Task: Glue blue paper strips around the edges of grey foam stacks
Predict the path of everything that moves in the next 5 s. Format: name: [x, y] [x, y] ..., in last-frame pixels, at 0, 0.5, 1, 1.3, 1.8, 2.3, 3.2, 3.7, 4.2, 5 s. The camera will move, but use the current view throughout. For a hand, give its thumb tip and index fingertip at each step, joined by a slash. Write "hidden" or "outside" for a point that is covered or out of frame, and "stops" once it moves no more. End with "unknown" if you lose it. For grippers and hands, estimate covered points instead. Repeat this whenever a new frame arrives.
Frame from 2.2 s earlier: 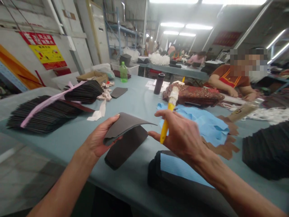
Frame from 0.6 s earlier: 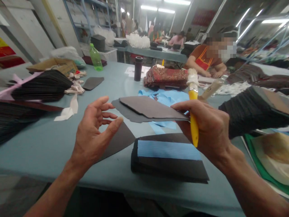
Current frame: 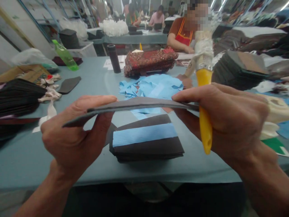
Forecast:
yellow-handled glue brush: [205, 90] [228, 94] [225, 100] [225, 109] [208, 131] [199, 135] [201, 138] [202, 136] [203, 137] [213, 137]
grey foam panel with dark brown underside: [140, 105] [152, 109] [149, 103] [150, 107] [146, 130] [147, 134] [149, 136] [149, 138] stops
left hand: [110, 112]/[112, 101] [120, 110]/[120, 124] [117, 117]/[113, 131] [114, 120]/[115, 124] [112, 130]/[121, 119] [114, 132]/[122, 123] [111, 130]/[118, 124] [103, 127]/[119, 126] [99, 135]/[119, 127] [98, 137]/[119, 128]
right hand: [172, 106]/[175, 103] [192, 97]/[207, 89] [182, 103]/[207, 94] [185, 111]/[207, 105] [184, 132]/[190, 133] [182, 140]/[185, 143] [181, 140]/[183, 144] [183, 140]/[184, 144] [183, 141]/[185, 147] [192, 134]/[191, 140]

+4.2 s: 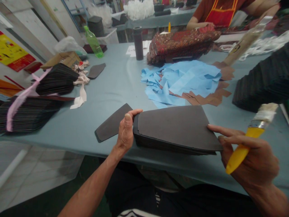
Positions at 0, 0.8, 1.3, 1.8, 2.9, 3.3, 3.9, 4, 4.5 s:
yellow-handled glue brush: [252, 136] [269, 138] [259, 136] [248, 134] [241, 132] stops
left hand: [125, 115]/[141, 111] [123, 117]/[141, 113] [122, 122]/[140, 112] [126, 124]/[140, 112] [138, 126]/[141, 116] [138, 125]/[141, 117] [137, 123]/[142, 118] stops
right hand: [218, 136]/[219, 144] [230, 131]/[228, 137] unknown

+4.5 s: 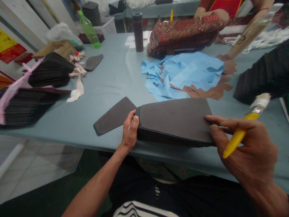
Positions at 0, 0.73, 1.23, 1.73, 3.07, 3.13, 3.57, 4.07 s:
yellow-handled glue brush: [247, 123] [245, 122] hidden hidden [163, 104] [162, 103] [156, 97] [156, 87]
left hand: [136, 116]/[141, 111] [191, 142]/[187, 127] [190, 142]/[186, 122] [192, 144]/[185, 122] [187, 136]/[186, 114] [186, 136]/[186, 115] [189, 138]/[186, 117] [188, 139]/[186, 118]

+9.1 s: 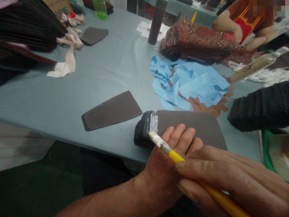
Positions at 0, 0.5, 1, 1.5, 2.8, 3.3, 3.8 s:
yellow-handled glue brush: [187, 168] [191, 163] [199, 158] [201, 159] hidden [242, 153] [233, 127]
left hand: [201, 160]/[199, 142] [199, 157]/[197, 140] [199, 153]/[196, 140] [199, 155]/[199, 139] [202, 156]/[201, 142] [202, 159]/[204, 144] [208, 158]/[204, 139]
right hand: [184, 179]/[178, 170] [180, 165]/[180, 162] [184, 152]/[185, 155] [184, 154]/[185, 157] unknown

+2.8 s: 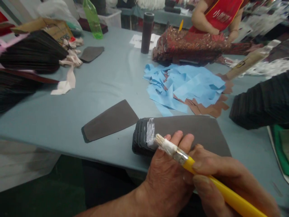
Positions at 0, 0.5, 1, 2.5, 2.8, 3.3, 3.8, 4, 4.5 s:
yellow-handled glue brush: hidden [222, 160] [215, 132] [217, 110] outside outside outside outside outside
left hand: [198, 162]/[197, 147] [199, 165]/[199, 148] [203, 164]/[199, 144] [202, 172]/[199, 146] [202, 166]/[200, 146] [192, 163]/[197, 144] [192, 164]/[196, 144] [195, 165]/[197, 144] [187, 160]/[199, 143]

